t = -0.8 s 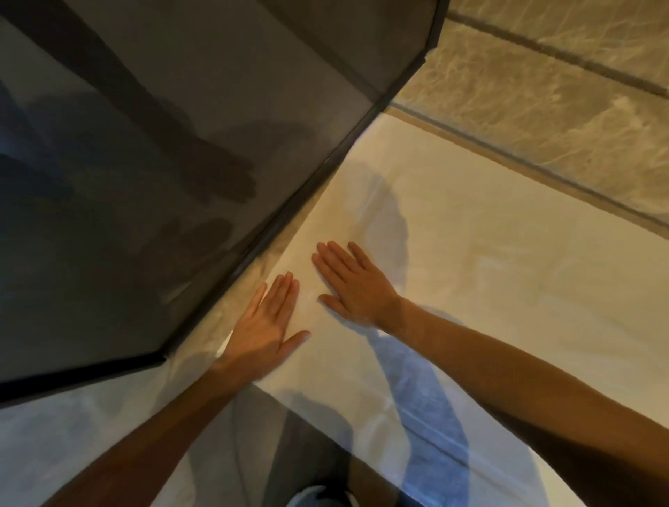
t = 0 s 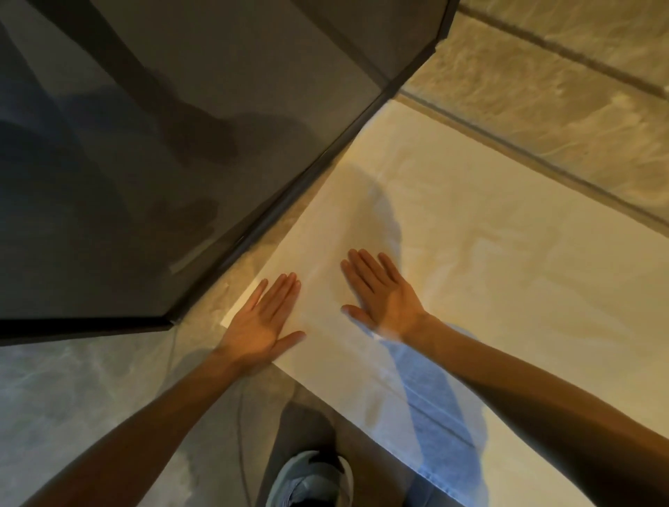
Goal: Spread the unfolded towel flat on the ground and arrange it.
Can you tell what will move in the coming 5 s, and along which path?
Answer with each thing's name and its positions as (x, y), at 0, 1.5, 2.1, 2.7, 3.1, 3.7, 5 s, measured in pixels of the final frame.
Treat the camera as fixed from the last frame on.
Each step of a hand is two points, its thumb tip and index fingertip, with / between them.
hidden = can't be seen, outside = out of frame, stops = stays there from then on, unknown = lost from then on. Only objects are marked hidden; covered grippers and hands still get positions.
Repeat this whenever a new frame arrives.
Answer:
white towel: (502, 298) (557, 366) (520, 339) (501, 325) (504, 332) (498, 333) (503, 327)
left hand: (303, 329)/(295, 280) (405, 411)/(392, 349) (381, 408)/(372, 350) (512, 460)/(507, 395) (513, 468)/(523, 403) (580, 463)/(595, 400) (631, 383)/(640, 335)
right hand: (345, 301)/(350, 265) (432, 418)/(437, 388) (470, 457)/(492, 416) (557, 484)/(592, 454) outside outside outside

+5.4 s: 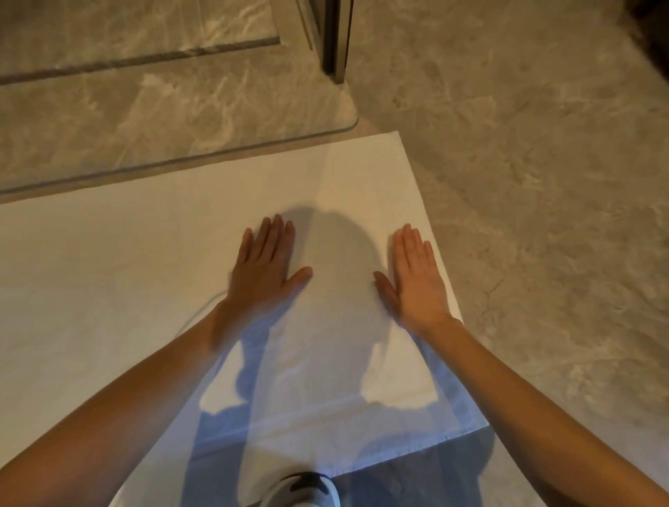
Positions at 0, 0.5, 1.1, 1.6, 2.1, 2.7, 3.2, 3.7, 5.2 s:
white towel: (193, 324) (189, 320) (180, 323) (186, 321) (186, 319) (182, 327) (215, 318) (219, 314) (208, 315)
left hand: (306, 267)/(287, 224) (290, 226)/(271, 188) (281, 207)/(262, 175) (285, 208)/(265, 174) (311, 225)/(290, 187) (326, 277)/(304, 235) (258, 311)/(231, 276) (164, 335)/(130, 302) (200, 354)/(172, 315)
right hand: (378, 270)/(400, 234) (342, 247)/(349, 219) (293, 188)/(295, 163) (363, 169)/(386, 142) (390, 220)/(416, 192) (410, 286)/(436, 255) (267, 307)/(274, 276) (314, 278)/(327, 244) (263, 336)/(277, 296)

